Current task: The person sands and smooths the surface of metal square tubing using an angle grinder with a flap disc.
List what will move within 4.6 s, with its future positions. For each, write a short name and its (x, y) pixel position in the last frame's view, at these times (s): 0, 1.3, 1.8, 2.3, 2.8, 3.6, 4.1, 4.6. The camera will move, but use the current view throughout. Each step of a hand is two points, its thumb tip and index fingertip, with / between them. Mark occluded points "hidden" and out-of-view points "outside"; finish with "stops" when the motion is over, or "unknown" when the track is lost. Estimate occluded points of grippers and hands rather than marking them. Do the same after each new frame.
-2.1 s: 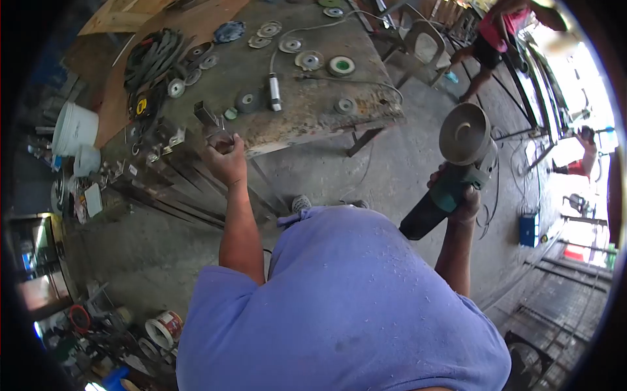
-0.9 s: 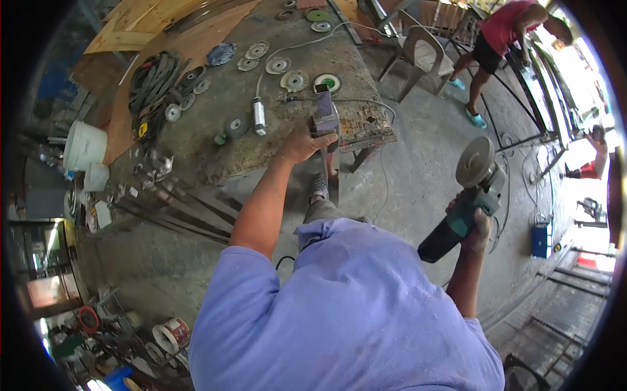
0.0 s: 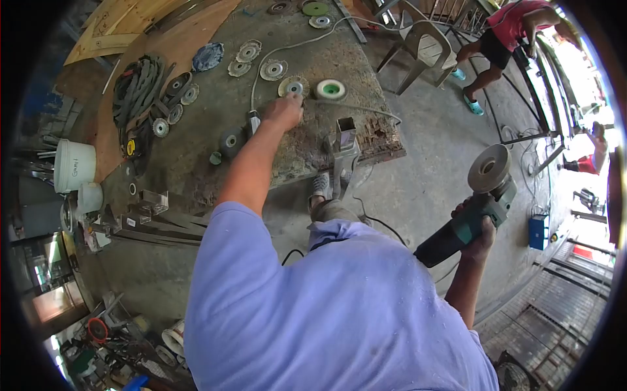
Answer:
green and grey angle grinder: (477, 210) (465, 222) (462, 225) (460, 219) (459, 190) (422, 151) (410, 142) (405, 135)
black power plug with cord: (298, 102) (236, 129) (231, 126) (234, 130) (268, 132) stops
left hand: (300, 108)/(293, 101) (238, 134)/(234, 123) (232, 132)/(230, 119) (233, 136)/(231, 122) (288, 162)/(277, 154) (437, 154)/(464, 166) (424, 143)/(459, 157) (418, 134)/(457, 151)
right hand: (486, 221)/(475, 193) (475, 220)/(464, 203) (473, 223)/(459, 206) (465, 222)/(459, 199) (445, 208)/(471, 158) (437, 171)/(436, 133) (426, 163)/(422, 124) (425, 157)/(419, 119)

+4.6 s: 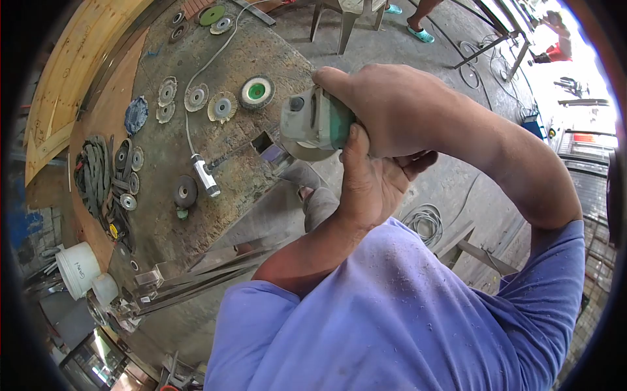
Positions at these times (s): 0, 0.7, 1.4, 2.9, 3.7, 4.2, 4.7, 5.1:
green and grey angle grinder: (331, 121) (319, 117) (332, 127) (313, 111) (355, 163) (319, 179) (323, 174) (359, 139)
left hand: (339, 120)/(408, 108) (325, 121)/(395, 99) (344, 126)/(404, 111) (320, 110)/(383, 87) (380, 172)/(414, 144) (353, 194)/(390, 165) (351, 183)/(385, 153) (385, 147)/(429, 136)
right hand: (368, 136)/(343, 93) (358, 128)/(330, 87) (370, 142)/(345, 99) (349, 120)/(326, 87) (376, 198)/(345, 126) (344, 217)/(301, 151) (343, 217)/(312, 148) (370, 178)/(354, 107)

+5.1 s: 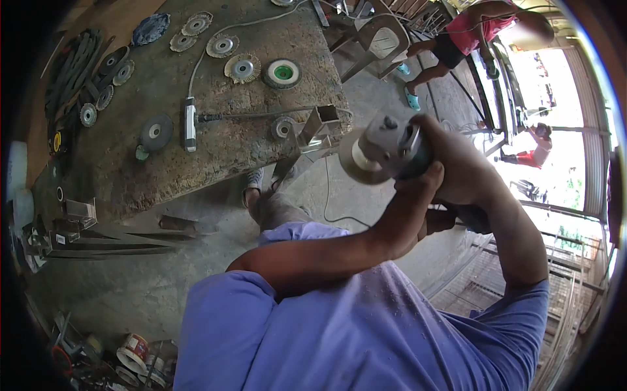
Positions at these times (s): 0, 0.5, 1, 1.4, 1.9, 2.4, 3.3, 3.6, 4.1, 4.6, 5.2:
green and grey angle grinder: (407, 154) (377, 166) (379, 163) (386, 160) (382, 165) (441, 211) (431, 219) (443, 210) (446, 220) (414, 179) (402, 181)
square metal tubing with bracket: (313, 139) (313, 139) (313, 139) (313, 139) (313, 139) (313, 139) (344, 160) (365, 145) (332, 147) stops
left hand: (436, 167)/(450, 175) (414, 182)/(421, 184) (418, 183)/(427, 176) (423, 175)/(435, 174) (421, 187)/(429, 177) (325, 244)/(310, 211) (345, 180)/(322, 147) (358, 170)/(342, 141) (332, 172)/(316, 146) (332, 178)/(317, 140) (326, 180)/(311, 149)
right hand: (407, 187)/(413, 129) (387, 209)/(382, 139) (390, 207)/(384, 135) (397, 200)/(393, 132) (395, 193)/(391, 138) (433, 211)/(447, 186) (421, 247)/(438, 197) (437, 244)/(454, 187) (440, 251)/(451, 199) (420, 219)/(422, 156) (411, 221)/(411, 155)

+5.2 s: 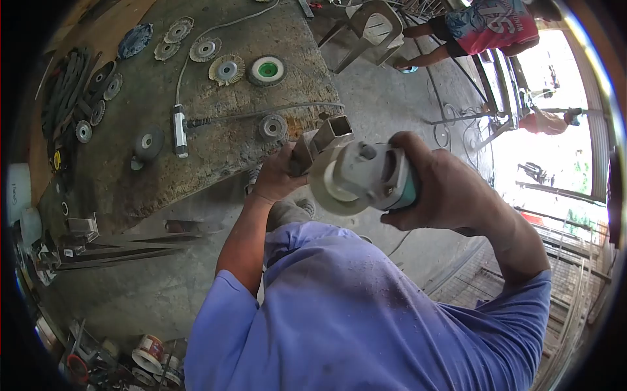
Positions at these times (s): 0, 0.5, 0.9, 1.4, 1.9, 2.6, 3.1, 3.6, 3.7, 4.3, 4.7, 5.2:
green and grey angle grinder: (384, 179) (390, 171) (399, 166) (403, 174) (382, 177) (399, 174) (445, 184) (412, 223) (393, 208) (309, 158) (305, 157) (310, 153)
square metal tubing with bracket: (313, 147) (314, 147) (323, 141) (321, 143) (319, 139) (319, 144) (322, 149) (274, 145) (270, 142) (270, 131) (278, 128) (274, 131)
left hand: (315, 177)/(298, 146) (316, 177)/(301, 145) (323, 174)/(306, 146) (322, 173)/(306, 147) (315, 175)/(302, 145) (317, 175)/(303, 149) (323, 171)/(308, 141) (297, 154)/(266, 147) (297, 159)/(267, 146) (289, 165)/(269, 149) (291, 161)/(274, 148) (294, 165)/(268, 146)
right hand: (396, 222)/(394, 150) (401, 216)/(396, 144) (414, 209)/(411, 143) (411, 208)/(421, 155) (398, 217)/(399, 152) (405, 213)/(417, 156) (432, 212)/(451, 164) (410, 258)/(421, 193) (398, 247)/(407, 180) (330, 206)/(324, 128) (328, 202)/(315, 124) (329, 197)/(316, 120)

